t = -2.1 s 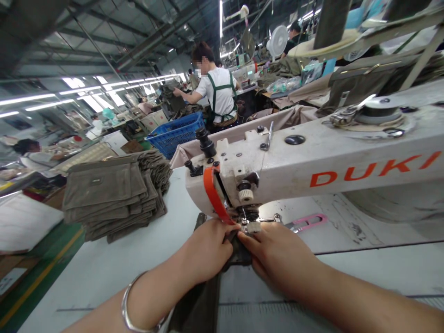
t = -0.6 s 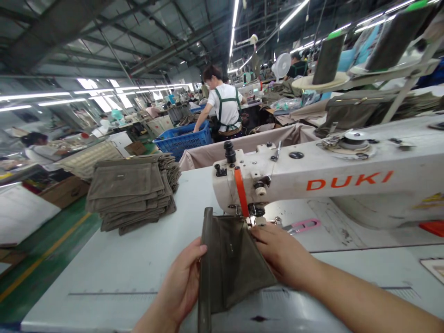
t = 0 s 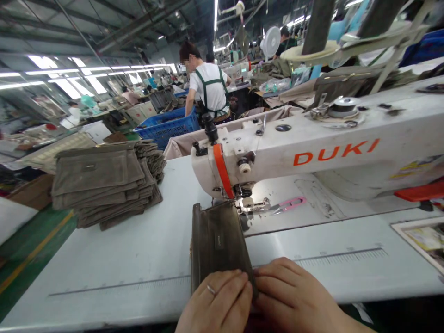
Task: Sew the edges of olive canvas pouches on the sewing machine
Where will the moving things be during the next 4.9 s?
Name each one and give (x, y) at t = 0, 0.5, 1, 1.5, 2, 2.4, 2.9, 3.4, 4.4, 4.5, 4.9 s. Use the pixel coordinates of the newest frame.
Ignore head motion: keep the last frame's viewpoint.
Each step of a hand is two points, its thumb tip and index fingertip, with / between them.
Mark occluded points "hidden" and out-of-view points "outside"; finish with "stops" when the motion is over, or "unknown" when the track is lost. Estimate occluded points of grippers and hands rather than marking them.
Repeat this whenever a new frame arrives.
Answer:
olive canvas pouch: (221, 252) (219, 250) (217, 248) (218, 240) (219, 242) (219, 241) (217, 235) (213, 216) (210, 193) (209, 194) (203, 195)
left hand: (243, 296)/(255, 288) (224, 286)/(237, 279) (227, 280)/(241, 265) (238, 276)/(246, 269) (241, 281)/(251, 273) (242, 281)/(254, 276) (237, 277)/(250, 276) (232, 247)/(243, 246) (228, 210)/(234, 212) stops
right hand: (253, 310)/(253, 304) (259, 300)/(255, 302) unknown

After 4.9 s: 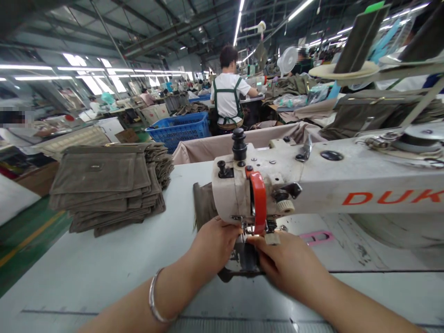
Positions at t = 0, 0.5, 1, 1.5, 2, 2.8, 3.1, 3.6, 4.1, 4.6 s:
olive canvas pouch: (212, 211) (208, 265) (208, 267) (208, 248) (208, 232) (207, 231) (207, 226) (207, 223) stops
left hand: (238, 236)/(246, 237) (248, 306)/(247, 267) (249, 302)/(257, 282) (245, 276)/(256, 264) (241, 253)/(248, 242) (244, 248)/(250, 248) (243, 239)/(249, 239) (241, 237)/(247, 236) stops
right hand: (264, 253)/(252, 247) (267, 258)/(251, 253) (267, 269)/(247, 263) (267, 260)/(249, 256) (271, 251)/(260, 249) (261, 252)/(248, 249) (261, 242)/(247, 237) stops

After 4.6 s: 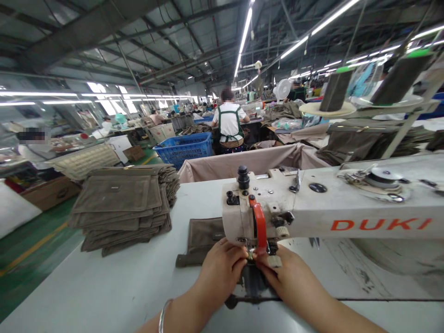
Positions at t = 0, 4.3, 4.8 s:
olive canvas pouch: (118, 192) (192, 301) outside
left hand: (244, 259)/(250, 259) (215, 301)/(212, 282) outside
right hand: (263, 262)/(253, 262) (253, 330)/(246, 313) outside

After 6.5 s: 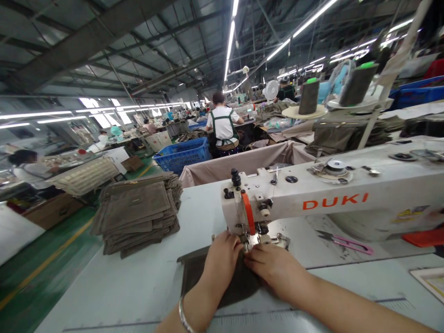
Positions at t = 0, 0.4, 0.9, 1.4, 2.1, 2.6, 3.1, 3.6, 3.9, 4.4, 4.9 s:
olive canvas pouch: (219, 276) (217, 256) (221, 267) (222, 266) (220, 264) (222, 263) (222, 263) (221, 248) (222, 245) (222, 246) (218, 232)
left hand: (238, 244)/(242, 243) (239, 243)/(247, 236) (243, 252)/(252, 245) (245, 253)/(253, 247) (244, 253)/(252, 246) (244, 286)/(257, 259) (245, 270)/(259, 259) (247, 260)/(256, 252) (247, 269)/(256, 264) (250, 267)/(257, 265) (247, 249)/(251, 251)
right hand: (253, 267)/(243, 263) (252, 251)/(243, 249) (257, 262)/(245, 258) (259, 265)/(248, 261) (257, 267)/(248, 262) (283, 251)/(271, 249) (265, 289)/(264, 293) (262, 278)/(255, 280) (269, 268)/(260, 272) (270, 273)/(261, 277) (265, 262)/(254, 257)

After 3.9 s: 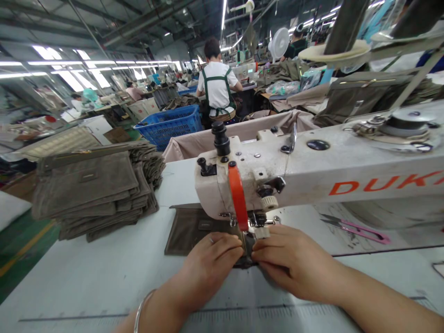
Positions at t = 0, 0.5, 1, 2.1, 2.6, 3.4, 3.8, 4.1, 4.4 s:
olive canvas pouch: (205, 232) (205, 233) (202, 215) (198, 219) (218, 281) (222, 275) (222, 264) (223, 280) (222, 284)
left hand: (235, 259)/(246, 253) (238, 258)/(247, 255) (236, 234)/(241, 237) (228, 227)/(237, 225) (226, 244)/(246, 241) (204, 254)/(195, 242) unknown
right hand: (262, 261)/(250, 265) (262, 265)/(251, 270) (256, 250)/(244, 244) (256, 250)/(243, 242) (255, 255)/(240, 245) (257, 261)/(242, 258) (248, 257)/(241, 251) (256, 310)/(262, 316) outside

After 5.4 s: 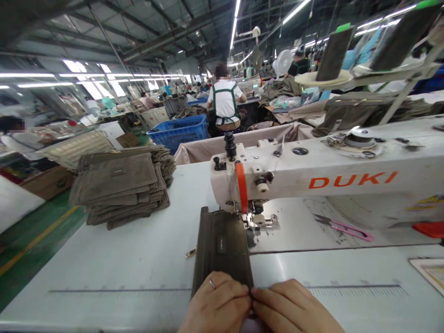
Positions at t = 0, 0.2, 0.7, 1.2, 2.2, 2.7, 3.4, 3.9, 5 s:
olive canvas pouch: (223, 254) (223, 243) (222, 224) (218, 210) (214, 206) (209, 241) (211, 254) (210, 238) (210, 219)
left hand: (246, 303)/(256, 306) (243, 286)/(254, 287) (241, 256)/(249, 257) (237, 234)/(244, 233) (234, 222)/(240, 222) (240, 267)/(242, 240) (243, 277)/(251, 261) (240, 255)/(249, 243) (239, 239)/(244, 235)
right hand: (266, 319)/(251, 305) (262, 301)/(248, 289) (258, 269)/(246, 266) (254, 248)/(242, 238) (252, 238)/(244, 239) (254, 241)/(246, 242) (258, 253)/(246, 253) (260, 246)/(249, 246) (255, 239)/(247, 238)

